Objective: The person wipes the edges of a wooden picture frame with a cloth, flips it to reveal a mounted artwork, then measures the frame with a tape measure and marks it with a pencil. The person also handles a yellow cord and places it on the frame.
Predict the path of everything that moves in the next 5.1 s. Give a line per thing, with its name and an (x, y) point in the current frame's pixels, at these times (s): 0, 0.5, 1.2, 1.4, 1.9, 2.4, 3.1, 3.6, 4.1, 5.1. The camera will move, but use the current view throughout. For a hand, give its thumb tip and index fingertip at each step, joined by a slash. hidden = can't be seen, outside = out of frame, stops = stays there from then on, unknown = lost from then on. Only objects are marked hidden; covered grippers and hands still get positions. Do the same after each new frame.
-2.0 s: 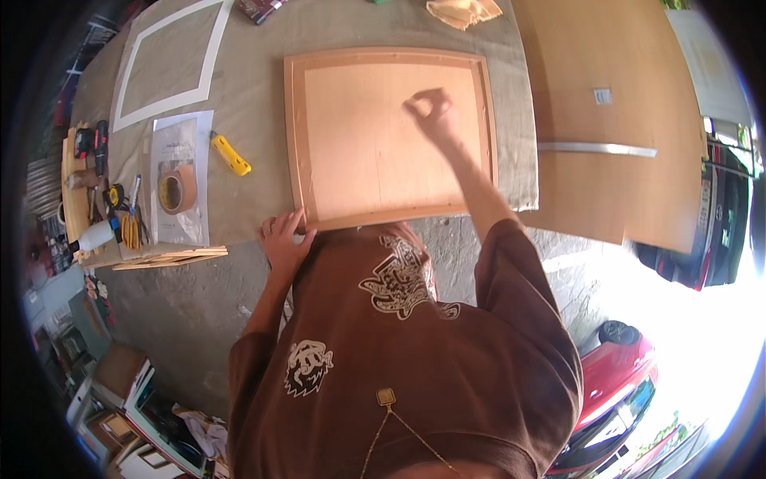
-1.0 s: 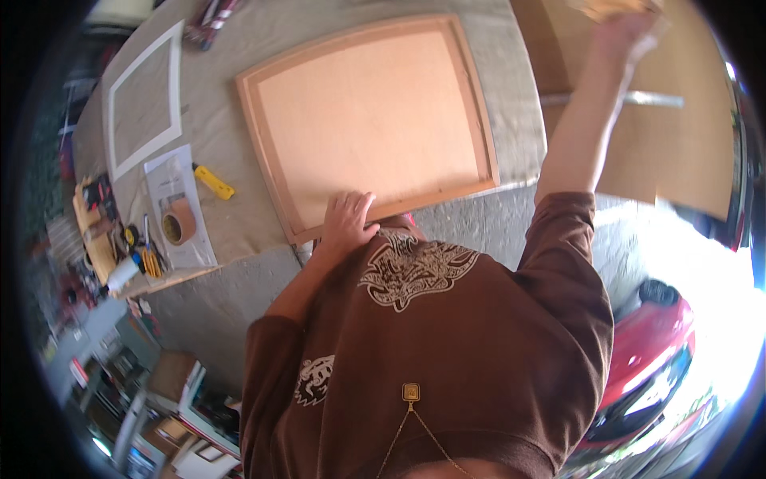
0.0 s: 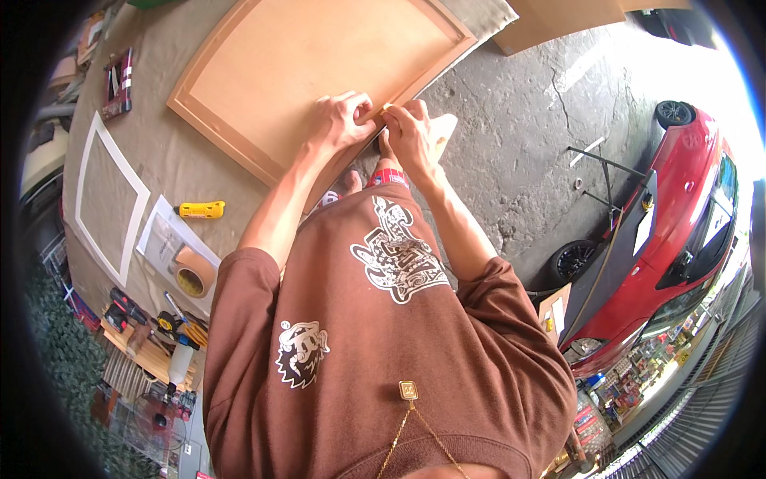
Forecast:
black wooden picture frame with tan backing: (314, 66) (318, 69) (319, 72) (318, 72) (318, 71) (317, 73) (317, 70) (316, 70) (314, 75) (312, 84)
pale orange cloth: (440, 132) (448, 129) (469, 106) (473, 104) (481, 96) (468, 81) (471, 79) (456, 84) (430, 114) (356, 182)
left hand: (369, 120)/(366, 109) (376, 122)/(366, 110) (371, 120)/(360, 108) (371, 120)/(360, 108) (370, 118)/(360, 109) (370, 119)/(359, 108) (374, 116)/(361, 107) (376, 113)/(361, 107) (370, 105)/(361, 100) (371, 104)/(364, 98)
right hand: (387, 117)/(387, 110) (384, 118)/(383, 111) (407, 90)/(408, 87) (419, 78)/(424, 76) (430, 67)/(439, 65) (458, 45)/(467, 46) (464, 40)/(468, 39) (460, 40)/(459, 39) (429, 66)/(431, 66) (356, 143)/(359, 139)

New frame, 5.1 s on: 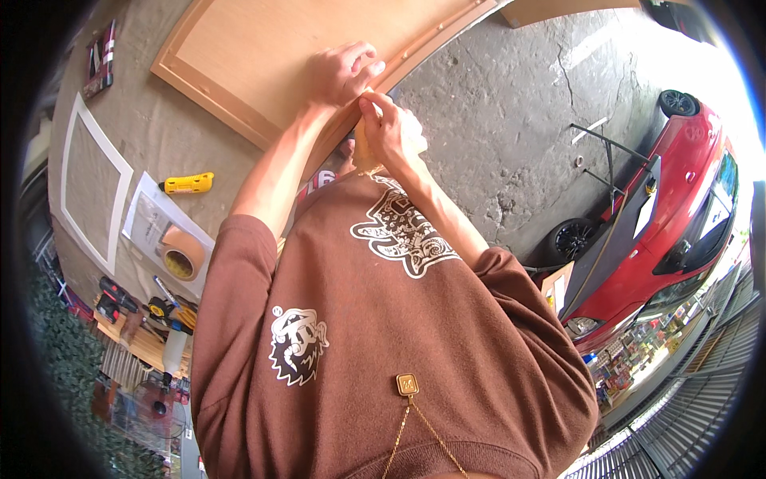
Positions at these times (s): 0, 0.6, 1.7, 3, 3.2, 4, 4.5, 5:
pale orange cloth: (365, 146) (340, 181) (374, 165) (465, 60) (483, 47) (474, 85) (390, 148) (414, 101)
left hand: (381, 62)/(372, 57) (381, 62)/(372, 56) (371, 61)/(365, 56) (364, 63)/(358, 57) (366, 63)/(357, 59) (368, 62)/(360, 56) (366, 59)/(360, 55) (323, 44)/(333, 36)
right hand: (361, 105)/(364, 101) (336, 140)/(332, 133) (308, 168)/(307, 167) (449, 19)/(458, 19) (468, 3)/(477, 6) (426, 42)/(428, 38) (326, 164)/(323, 139) (356, 111)/(355, 107)

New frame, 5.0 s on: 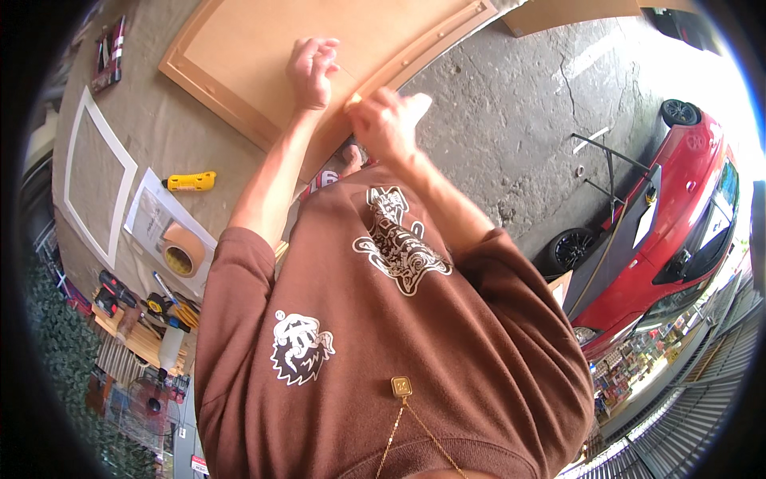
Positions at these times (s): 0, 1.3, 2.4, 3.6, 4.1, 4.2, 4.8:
black wooden picture frame with tan backing: (321, 34) (323, 32) (324, 24) (333, 24) (324, 24) (324, 23) (236, 44)
pale orange cloth: (414, 108) (390, 125) (499, 28) (500, 28) (502, 26) (503, 26) (235, 154)
left hand: (326, 49)/(336, 42) (326, 62)/(324, 48) (291, 168)/(279, 175) (299, 169)/(277, 165) (310, 166)/(298, 172) (312, 164)/(300, 169) (219, 175)/(219, 163)
right hand: (357, 116)/(356, 112) (329, 159)/(321, 150) (473, 7)/outside (475, 18)/outside (474, 17)/(463, 1) (475, 15)/outside (204, 35)/(201, 26)

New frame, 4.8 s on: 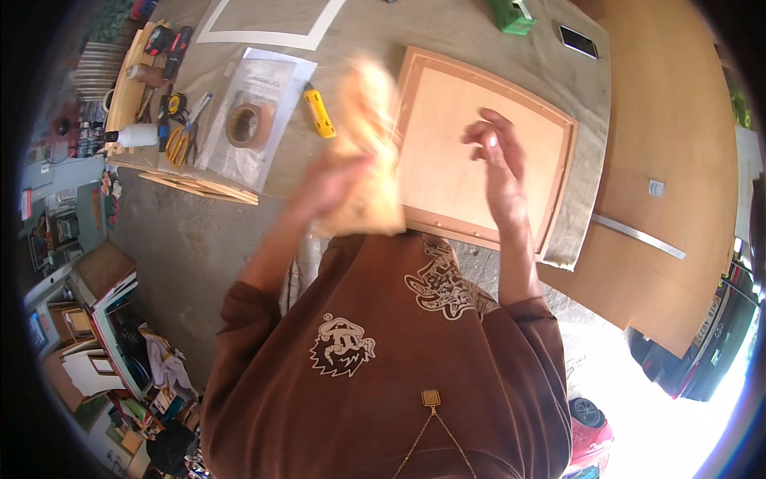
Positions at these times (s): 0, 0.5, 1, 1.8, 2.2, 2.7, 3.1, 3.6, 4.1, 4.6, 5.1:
pale orange cloth: (364, 150) (213, 78) stops
left hand: (369, 161)/(371, 152) (264, 100)/(250, 86) (382, 215)/(358, 199) (352, 193)/(343, 185) (354, 198)/(345, 191) (354, 194)/(343, 189) (356, 193)/(342, 188) (360, 141)/(350, 124) (365, 151)/(353, 139) (383, 106)/(363, 98) (382, 103)/(362, 103)
right hand: (483, 135)/(479, 115) (535, 237)/(548, 244) (539, 240)/(540, 253) (559, 150)/(567, 149) (551, 121)/(565, 115) (548, 148)/(570, 134) (532, 211)/(555, 200) (553, 183)/(560, 175) (549, 167)/(555, 173) (549, 186)/(558, 175) (544, 209)/(557, 188)

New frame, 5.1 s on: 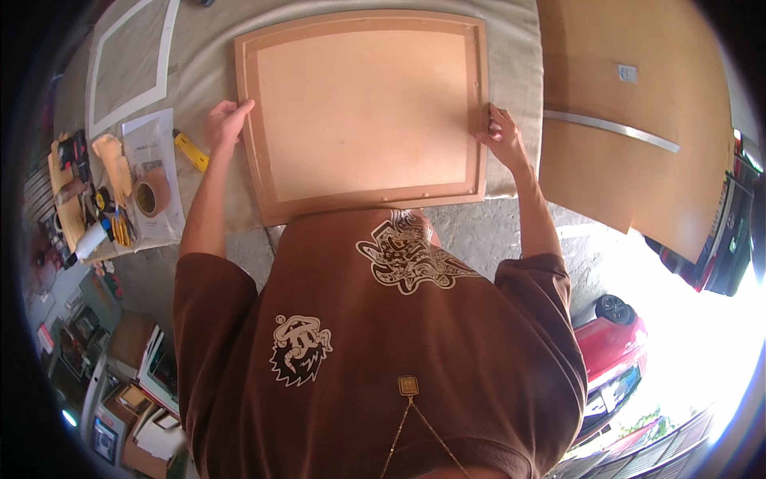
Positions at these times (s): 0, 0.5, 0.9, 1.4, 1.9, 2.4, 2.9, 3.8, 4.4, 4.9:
left hand: (251, 101)/(237, 109) (256, 95)/(239, 119) (245, 55)/(230, 58) (244, 51)/(229, 62) (265, 138)/(238, 116) (325, 202)/(311, 199) (336, 200)/(323, 198) (267, 200)/(251, 188) (281, 205)/(256, 185) (279, 163)/(261, 137)
right hand: (479, 135)/(490, 106) (478, 138)/(492, 103) (476, 132)/(491, 99) (475, 136)/(490, 104) (457, 161)/(467, 126) (430, 191)/(438, 182) (428, 191)/(438, 184) (385, 192)/(401, 184) (386, 195)/(401, 188) (400, 110)/(414, 98)

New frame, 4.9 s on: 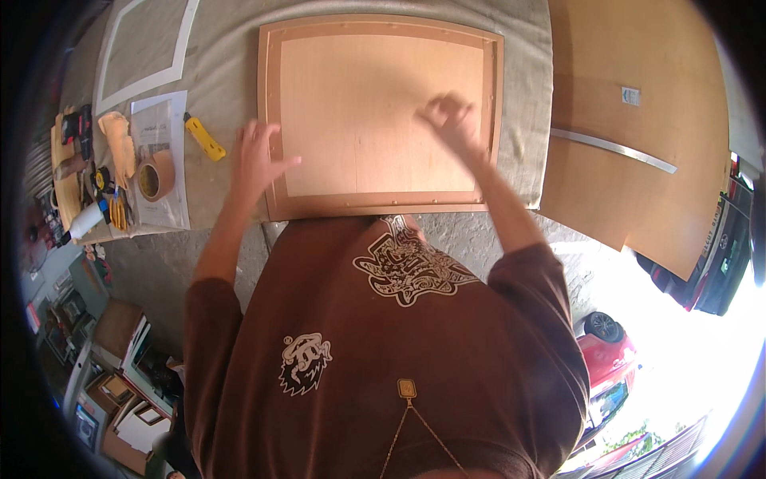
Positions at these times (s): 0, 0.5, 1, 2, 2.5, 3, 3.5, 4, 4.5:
black wooden picture frame with tan backing: (382, 114) (384, 122) (380, 126) (380, 127) (375, 116) (380, 114) (409, 35) outside outside
left hand: (291, 159)/(275, 131) (336, 36)/(320, 21) (344, 38)/(321, 25) (285, 40)/(273, 32) (272, 195)/(250, 180) (270, 202)/(257, 202) (126, 110)/(137, 116) unknown
right hand: (415, 116)/(429, 106) (448, 41)/(459, 30) (443, 45)/(458, 34) (389, 38)/(405, 26) (495, 177)/(505, 172) (484, 199)/(492, 195) (638, 135)/(621, 120) outside unknown

